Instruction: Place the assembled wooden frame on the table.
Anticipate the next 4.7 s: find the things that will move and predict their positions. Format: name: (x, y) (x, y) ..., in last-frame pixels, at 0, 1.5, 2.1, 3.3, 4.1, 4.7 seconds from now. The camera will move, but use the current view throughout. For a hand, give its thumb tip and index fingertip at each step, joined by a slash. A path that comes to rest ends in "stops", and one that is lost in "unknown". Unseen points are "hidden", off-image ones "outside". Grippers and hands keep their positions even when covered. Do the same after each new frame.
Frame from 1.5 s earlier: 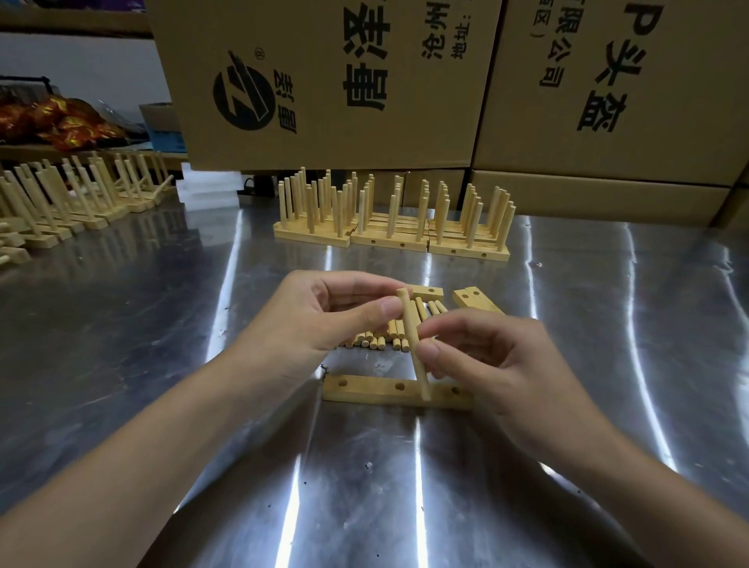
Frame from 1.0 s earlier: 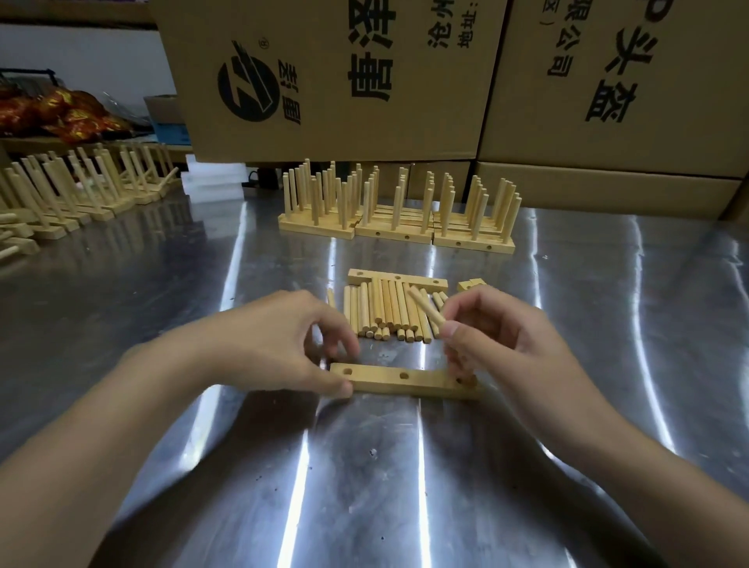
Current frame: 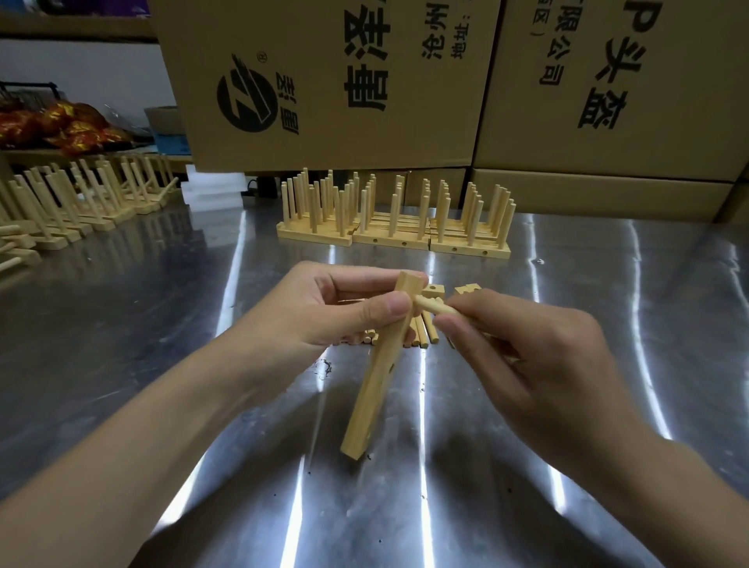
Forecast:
wooden bar with three holes: (382, 365) (252, 302) (273, 308) (330, 339) (340, 344) (341, 349)
wooden dowel: (451, 312) (252, 224) (287, 225) (357, 251) (389, 263) (392, 267)
wooden dowel: (331, 316) (331, 316) (321, 290) (391, 336) (413, 316) (410, 365)
left hand: (399, 301)/(422, 280) (256, 262)/(273, 256) (277, 255)/(300, 255) (344, 278)/(369, 281) (352, 273)/(374, 295) (354, 276)/(380, 298)
right hand: (449, 316)/(444, 321) (447, 314)/(440, 310) (317, 273)/(332, 292) (412, 355)/(417, 324) (437, 323)/(437, 302) (398, 358)/(402, 378)

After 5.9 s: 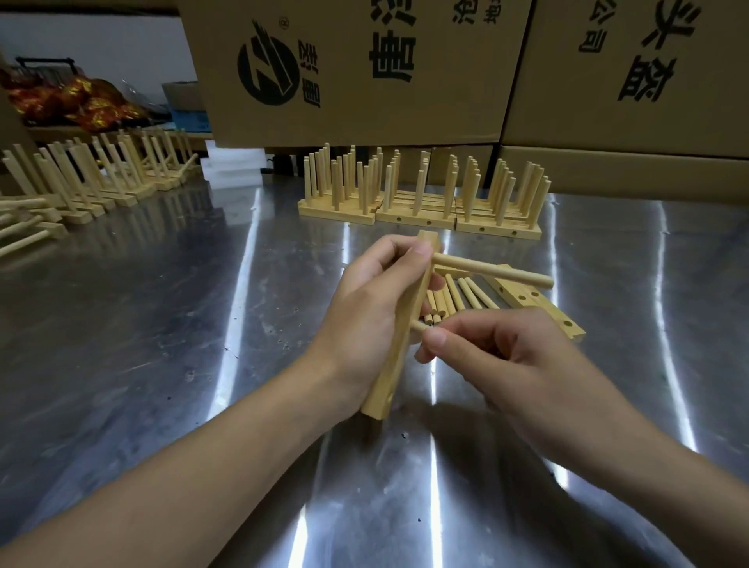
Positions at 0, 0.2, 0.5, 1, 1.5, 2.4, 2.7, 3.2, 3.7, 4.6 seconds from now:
wooden bar with three holes: (401, 327) (407, 336) (409, 339) (398, 333) (402, 346) (367, 318) (368, 317) (347, 304) (345, 305) (373, 320)
wooden dowel: (491, 269) (491, 272) (489, 288) (467, 270) (484, 292) (406, 241) (409, 244) (369, 222) (372, 223) (412, 240)
wooden dowel: (451, 338) (450, 338) (449, 336) (446, 333) (444, 348) (417, 300) (419, 301) (383, 258) (386, 258) (422, 283)
wooden dowel: (483, 296) (483, 296) (483, 296) (483, 296) (483, 296) (483, 296) (494, 297) (459, 269) (440, 292) (459, 303)
left hand: (420, 247)/(437, 263) (425, 247)/(454, 290) (434, 253)/(460, 295) (411, 242)/(439, 293) (425, 246)/(455, 300) (351, 235)/(377, 275) (355, 234)/(378, 276) (333, 241)/(357, 265) (335, 244)/(360, 263) (366, 252)/(389, 280)
right hand: (432, 333)/(419, 367) (435, 327)/(429, 369) (432, 322)/(433, 389) (439, 329)/(440, 347) (424, 334)/(427, 386) (519, 301)/(514, 301) (507, 311)/(517, 318) (513, 279)/(506, 266) (491, 294)/(487, 272) (473, 306)/(463, 296)

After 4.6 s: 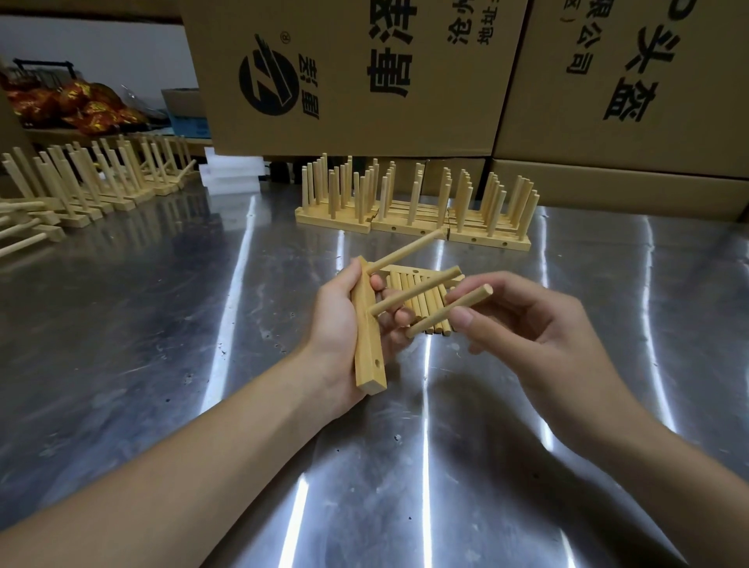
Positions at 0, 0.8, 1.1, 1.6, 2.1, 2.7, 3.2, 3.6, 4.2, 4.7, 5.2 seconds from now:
wooden bar with three holes: (367, 326) (375, 325) (381, 320) (373, 313) (371, 294) (420, 350) (377, 342) (351, 332) (355, 334) (355, 334) (351, 319)
wooden dowel: (406, 249) (434, 259) (448, 260) (433, 253) (403, 214) (371, 302) (322, 291) (309, 271) (343, 261) (343, 261) (356, 259)
wooden dowel: (415, 290) (437, 316) (443, 325) (429, 316) (423, 269) (426, 311) (374, 301) (346, 292) (351, 294) (351, 294) (344, 292)
wooden dowel: (449, 310) (437, 386) (431, 393) (427, 380) (447, 329) (483, 317) (426, 312) (389, 316) (364, 332) (364, 332) (336, 328)
wooden bar with three holes: (538, 304) (538, 304) (538, 304) (538, 304) (538, 304) (538, 304) (538, 304) (547, 299) (517, 300) stops
wooden bar with three holes: (526, 307) (526, 307) (526, 307) (526, 307) (526, 307) (526, 307) (526, 307) (532, 299) (502, 303) stops
left hand: (362, 260)/(384, 288) (381, 247)/(399, 286) (389, 238)/(404, 285) (374, 230)/(393, 277) (348, 221)/(379, 254) (380, 347)/(381, 335) (334, 337)/(340, 323) (307, 320)/(323, 303) (310, 258)/(321, 240) (544, 395)/(520, 418) (368, 356)/(308, 306)
right hand: (463, 314)/(453, 303) (400, 385)/(407, 391) (389, 377)/(402, 431) (411, 341)/(412, 406) (450, 322)/(439, 327) (469, 308)/(468, 317) (590, 271)/(568, 296) (517, 313)/(537, 301) (513, 311)/(513, 303) (469, 332)/(485, 339) (477, 331)/(487, 332)

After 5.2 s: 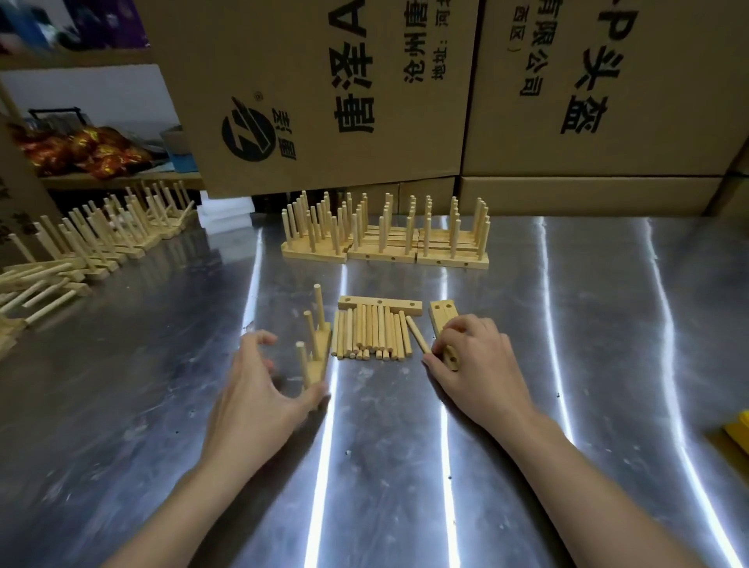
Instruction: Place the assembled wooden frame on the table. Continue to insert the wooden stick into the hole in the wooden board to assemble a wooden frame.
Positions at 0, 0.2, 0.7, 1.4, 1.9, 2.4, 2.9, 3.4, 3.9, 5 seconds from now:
wooden bar with three holes: (317, 357) (303, 350) (350, 263) (383, 262) (382, 263) stops
wooden dowel: (320, 307) (320, 301) (376, 238) (410, 240) (407, 244) stops
wooden dowel: (311, 335) (296, 327) (343, 242) (380, 240) stops
wooden dowel: (304, 367) (269, 352) (314, 249) (354, 238) stops
wooden bar with three holes: (455, 327) (455, 327) (455, 327) (455, 327) (455, 327) (455, 327) (477, 322) (380, 379) stops
left hand: (330, 387)/(281, 350) (295, 372)/(291, 367) (328, 270)/(335, 261) (365, 257)/(353, 241) (365, 229)/(358, 228) (340, 311)/(335, 320) (326, 306)/(321, 313) (294, 305)/(286, 305) (335, 321)/(334, 321) (320, 303)/(335, 295)
right hand: (427, 356)/(436, 355) (426, 354)/(435, 354) (428, 352)/(438, 354) (429, 352)/(440, 353) (430, 350)/(439, 353) (479, 341)/(478, 323) (490, 332)/(487, 325) (397, 387)/(387, 375) (458, 322)/(459, 354) (431, 336)/(428, 323)

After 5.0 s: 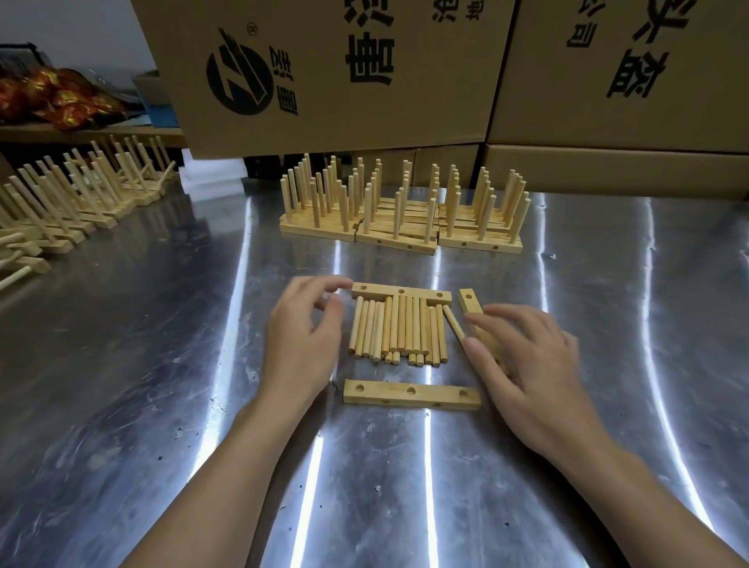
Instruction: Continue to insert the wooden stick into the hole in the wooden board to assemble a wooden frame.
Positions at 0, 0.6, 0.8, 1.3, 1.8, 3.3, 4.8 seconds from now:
wooden bar with three holes: (411, 396) (411, 396) (411, 396) (411, 396) (407, 394) (401, 374) (427, 337)
wooden dowel: (456, 328) (454, 333) (456, 313) (430, 342) (408, 471) (475, 336) (471, 339)
left hand: (333, 293)/(352, 284) (340, 295)/(359, 301) (352, 295)/(372, 296) (427, 321)/(417, 298) (390, 448)/(394, 387) (423, 344)/(418, 321) (442, 327)/(457, 286)
right hand: (474, 340)/(464, 321) (455, 359)/(464, 360) (489, 333)/(490, 326) (440, 364)/(451, 350) (425, 384)/(425, 387) (482, 349)/(476, 337) (474, 340)/(464, 362)

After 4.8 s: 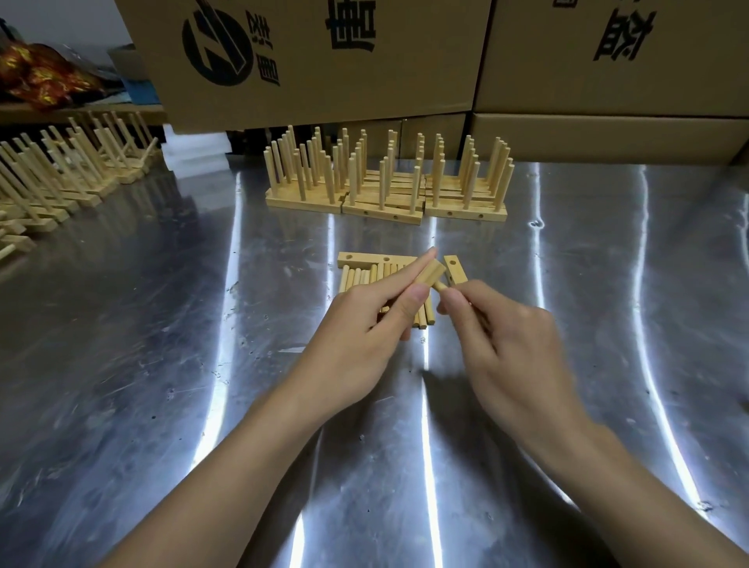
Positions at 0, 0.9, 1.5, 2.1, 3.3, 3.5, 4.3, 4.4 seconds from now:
wooden bar with three holes: (408, 297) (414, 307) (424, 309) (395, 308) (409, 293) (403, 294) stops
wooden dowel: (451, 297) (458, 314) (450, 324) (421, 321) (447, 297) (435, 301) stops
left hand: (421, 284)/(436, 246) (421, 295)/(436, 260) (428, 297)/(448, 254) (409, 294)/(440, 272) (416, 277)/(439, 249) (409, 281)/(426, 252) stops
right hand: (451, 295)/(443, 318) (451, 282)/(447, 329) (436, 344)/(467, 360) (421, 305)/(441, 359) (440, 285)/(469, 317) (433, 298)/(432, 331) (443, 292)/(439, 332) (442, 291)/(446, 340)

